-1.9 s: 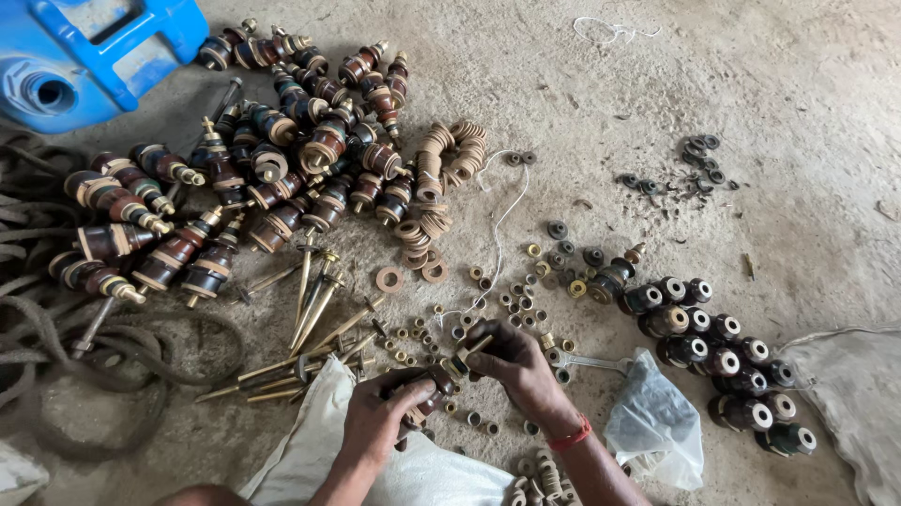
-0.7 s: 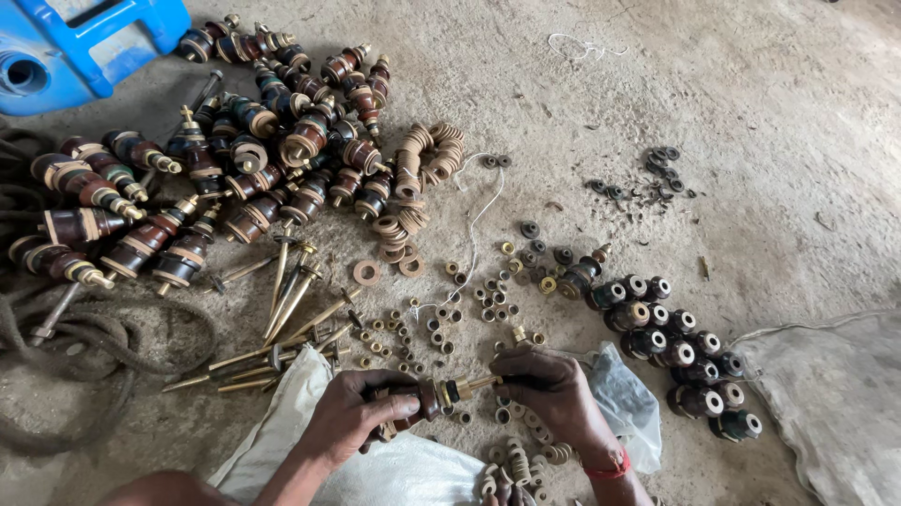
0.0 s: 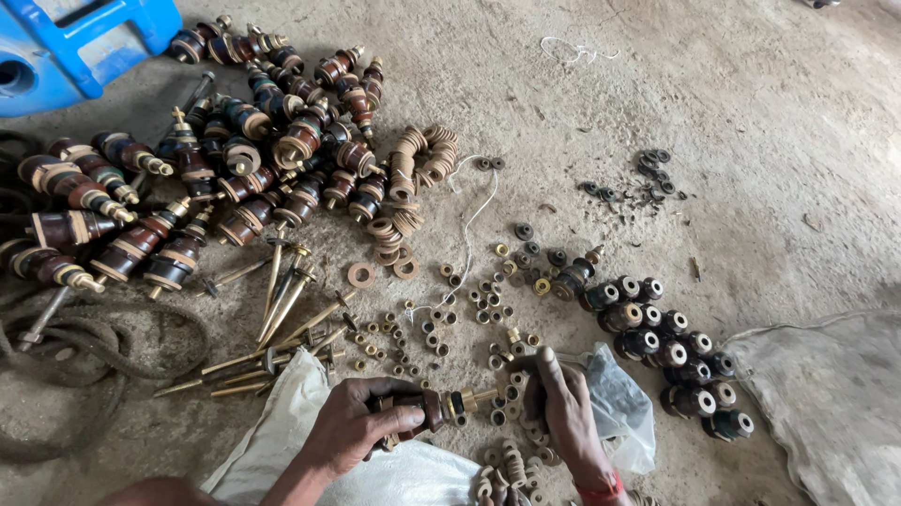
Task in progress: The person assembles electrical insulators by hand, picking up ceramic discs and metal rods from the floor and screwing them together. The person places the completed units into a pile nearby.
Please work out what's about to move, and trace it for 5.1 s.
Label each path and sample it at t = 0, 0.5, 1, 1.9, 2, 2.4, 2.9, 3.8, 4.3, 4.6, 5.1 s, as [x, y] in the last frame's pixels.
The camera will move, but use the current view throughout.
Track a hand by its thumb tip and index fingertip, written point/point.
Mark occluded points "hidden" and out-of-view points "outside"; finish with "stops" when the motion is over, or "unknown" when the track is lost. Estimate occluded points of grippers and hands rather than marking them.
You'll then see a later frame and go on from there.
assembled insulator with green band: [420, 409] [418, 403] [416, 406] [256, 236] [192, 197] [149, 178] stops
brass rod: hidden hidden hidden hidden hidden hidden [320, 289] [452, 410] [372, 349] [415, 361] [400, 428]
brass nut: hidden [507, 362] [497, 383] hidden hidden hidden hidden hidden hidden hidden hidden
left hand: [415, 414]/[423, 396] [416, 407]/[422, 393] [412, 411]/[419, 395] [244, 228]/[247, 239] [191, 185]/[157, 204] [275, 295]/[258, 294] [314, 307]/[304, 293] [411, 393]/[417, 417] [338, 362]/[349, 374] [383, 374]/[382, 381] [418, 367]/[428, 385]
right hand: [535, 357]/[510, 361] [518, 381]/[505, 367] [510, 382]/[503, 361] [513, 397]/[501, 392] [523, 400]/[513, 394] [509, 415]/[500, 407] [497, 427]/[490, 419] [571, 366]/[515, 350] [406, 289]/[408, 277] [454, 331]/[449, 320] [635, 381]/[601, 349]

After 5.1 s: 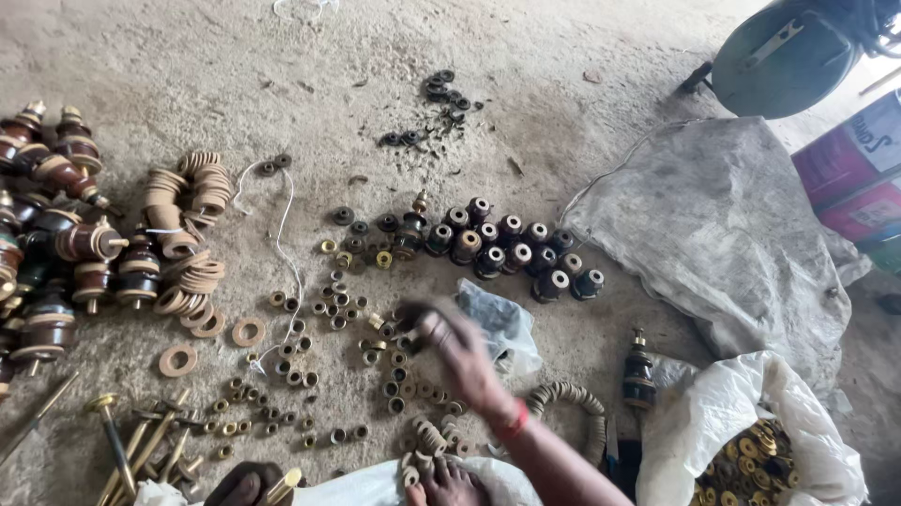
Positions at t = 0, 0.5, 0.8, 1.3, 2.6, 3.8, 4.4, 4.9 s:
brass rod: [282, 488] [306, 473] [319, 435] [259, 483] [167, 472] [261, 454] [290, 452] [332, 427]
brown ceramic insulator body: [550, 285] [547, 298] [442, 355] [248, 462] hidden [314, 413] [257, 503] [297, 460]
large cork washer: [177, 361] [177, 361] [177, 361] [177, 361] [182, 359] [249, 473] outside [281, 501]
left hand: [270, 420]/[295, 427] [282, 435]/[295, 443] [283, 450]/[293, 456] [167, 472]/[247, 452] outside/[180, 469] outside/[238, 466] [194, 492]/[277, 477] outside/[280, 450]
right hand: [435, 330]/[410, 311] [528, 293]/[563, 294] [437, 351]/[431, 332] outside/[175, 470] [186, 376]/[183, 367] [265, 397]/[251, 350] outside/[141, 476] [319, 485]/[333, 439]

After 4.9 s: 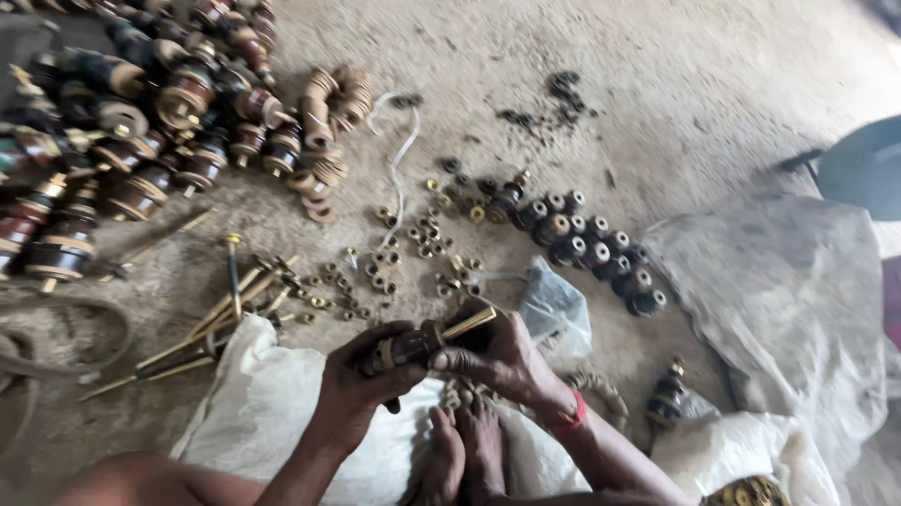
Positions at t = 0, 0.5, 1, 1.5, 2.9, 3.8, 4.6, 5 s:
brass rod: [462, 326] [437, 333] [458, 360] [451, 414] [439, 356] [443, 343] [419, 336] [453, 354]
brown ceramic insulator body: [411, 347] [398, 360] [418, 375] [409, 414] [408, 380] [412, 372] [394, 367] [415, 379]
ceramic base disc: [374, 360] [379, 384] [389, 392] hidden hidden hidden [367, 408] [386, 408]
large cork washer: [381, 377] [381, 378] [397, 390] hidden hidden hidden hidden hidden
small cork washer: hidden hidden [487, 348] [434, 413] [425, 366] [431, 356] hidden hidden
brass cap washer: hidden hidden hidden hidden hidden [477, 294] [411, 345] [439, 362]
left hand: [412, 371]/[408, 331] [370, 342]/[394, 343] [397, 355]/[406, 357] [401, 383]/[395, 384] [397, 379]/[400, 382] [397, 368]/[403, 372] [371, 367]/[383, 372] [396, 372]/[407, 371]
right hand: [445, 362]/[453, 338] [488, 361]/[492, 348] [490, 361]/[486, 338] [470, 427]/[474, 403] [465, 270]/[457, 270] [490, 302]/[483, 291] [511, 365]/[498, 364] [560, 366]/[563, 367]

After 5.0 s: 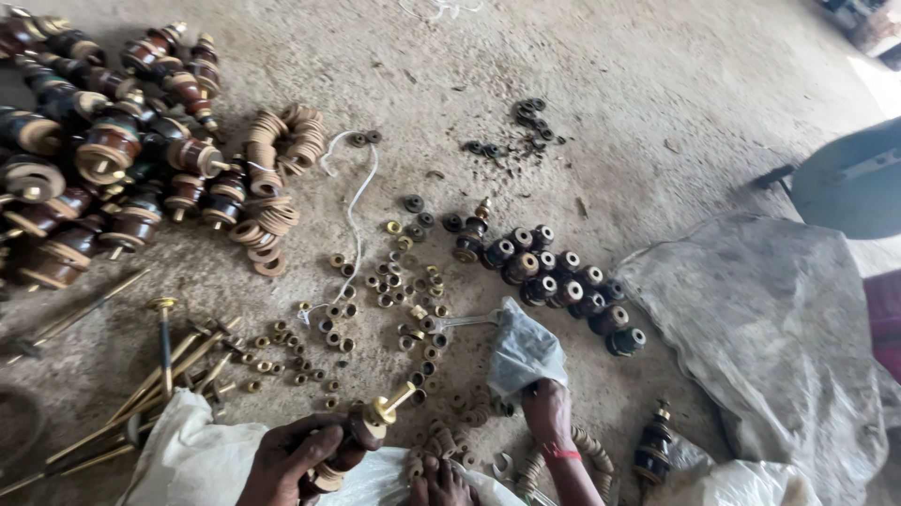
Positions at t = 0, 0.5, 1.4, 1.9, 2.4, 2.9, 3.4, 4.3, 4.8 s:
brass rod: [398, 398] [414, 405] [434, 481] [350, 355] [354, 361] [330, 334] [371, 357] [393, 388] [395, 390]
brown ceramic insulator body: [356, 433] [362, 443] [376, 492] [320, 403] [327, 409] [302, 394] [326, 403] [333, 428] [337, 429]
ceramic base disc: [322, 472] [330, 475] [308, 452] [296, 439] [299, 451] [280, 438] [297, 445] [297, 461] [300, 461]
brass cap washer: [383, 409] [394, 418] [351, 391] [328, 376] [317, 370] [304, 363] [338, 382] [355, 413] [358, 413]
black rubber washer: hidden [438, 399] [411, 486] [333, 369] [341, 369] [309, 354] [346, 373] [364, 406] [368, 408]
brass sleeve ring: hidden hidden hidden hidden [347, 355] [313, 345] [353, 366] [374, 400] [377, 401]
left hand: [331, 430]/[348, 422] [349, 437]/[359, 426] outside/[358, 497] [298, 394]/[311, 404] [292, 402]/[314, 408] [258, 399]/[282, 390] [295, 407]/[308, 401] [314, 434]/[322, 428] [317, 434]/[326, 424]
right hand: [527, 386]/[531, 386] [449, 410]/[438, 384] [428, 501]/[415, 470] [402, 348]/[395, 331] [353, 339]/[353, 333] [337, 377]/[332, 365] [395, 358]/[384, 338] [412, 388]/[402, 359] [410, 375]/[395, 357]

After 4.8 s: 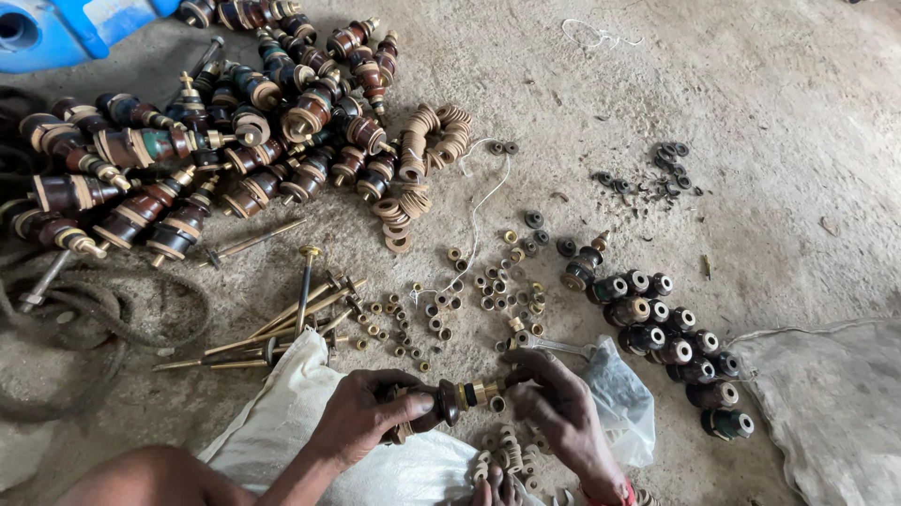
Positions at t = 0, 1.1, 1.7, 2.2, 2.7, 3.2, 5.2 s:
brass rod: [490, 388] [257, 196] [204, 167] stops
brown ceramic insulator body: [429, 405] [205, 216] [151, 174] stops
brass rod: [259, 239] [259, 239] [269, 228] [398, 264] [360, 303] [351, 280] hidden
green ceramic insulator body: [726, 424] [726, 424] [726, 424] [726, 424] [726, 424] [726, 424] [735, 447]
ceramic base disc: [396, 422] hidden [114, 179] stops
left hand: [425, 403]/[427, 397] [241, 205]/[199, 220] [234, 262]/[229, 240] [300, 307]/[322, 299] [328, 332]/[340, 354] [344, 317]/[357, 342] unknown
right hand: [521, 378]/[506, 357] [536, 390]/[522, 390] [553, 413]/[543, 411] [550, 406]/[544, 400] [440, 276]/[441, 257] [413, 235]/[401, 218] [729, 414]/[735, 422]

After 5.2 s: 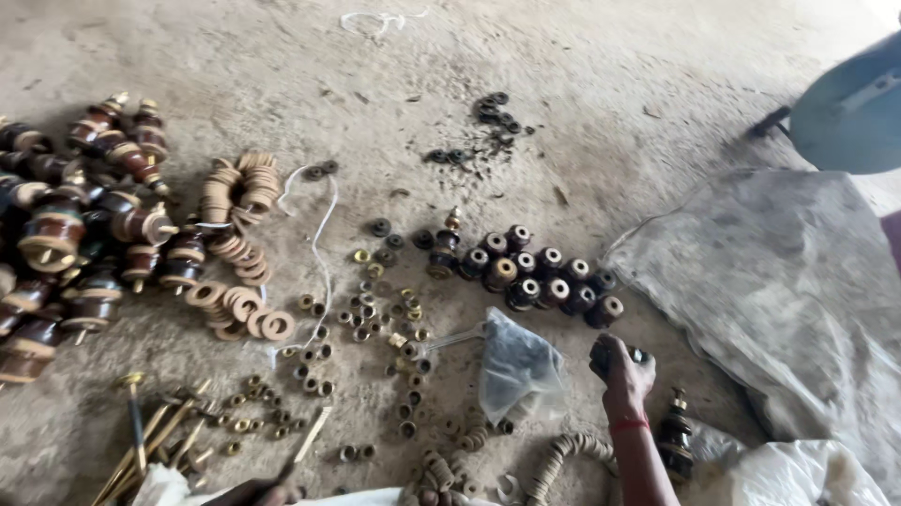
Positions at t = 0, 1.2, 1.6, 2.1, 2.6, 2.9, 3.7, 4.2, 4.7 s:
brass rod: hidden [128, 466] [206, 412] [251, 452] [272, 441] [268, 442] [293, 448] [297, 425] [323, 454]
green ceramic insulator body: [614, 357] [276, 324] [268, 317] [225, 458] outside [191, 504] outside [252, 482] outside
ceramic base disc: hidden outside [194, 495] outside outside outside outside outside outside
large cork washer: hidden [259, 328] [248, 362] [219, 458] outside outside hidden hidden hidden
right hand: [603, 327]/[613, 330] [262, 340]/[276, 313] [250, 337]/[267, 322] outside/[197, 425] [222, 406]/[205, 368] [259, 400]/[251, 356] outside/[258, 460] [446, 405]/[448, 396] [400, 411]/[396, 390]

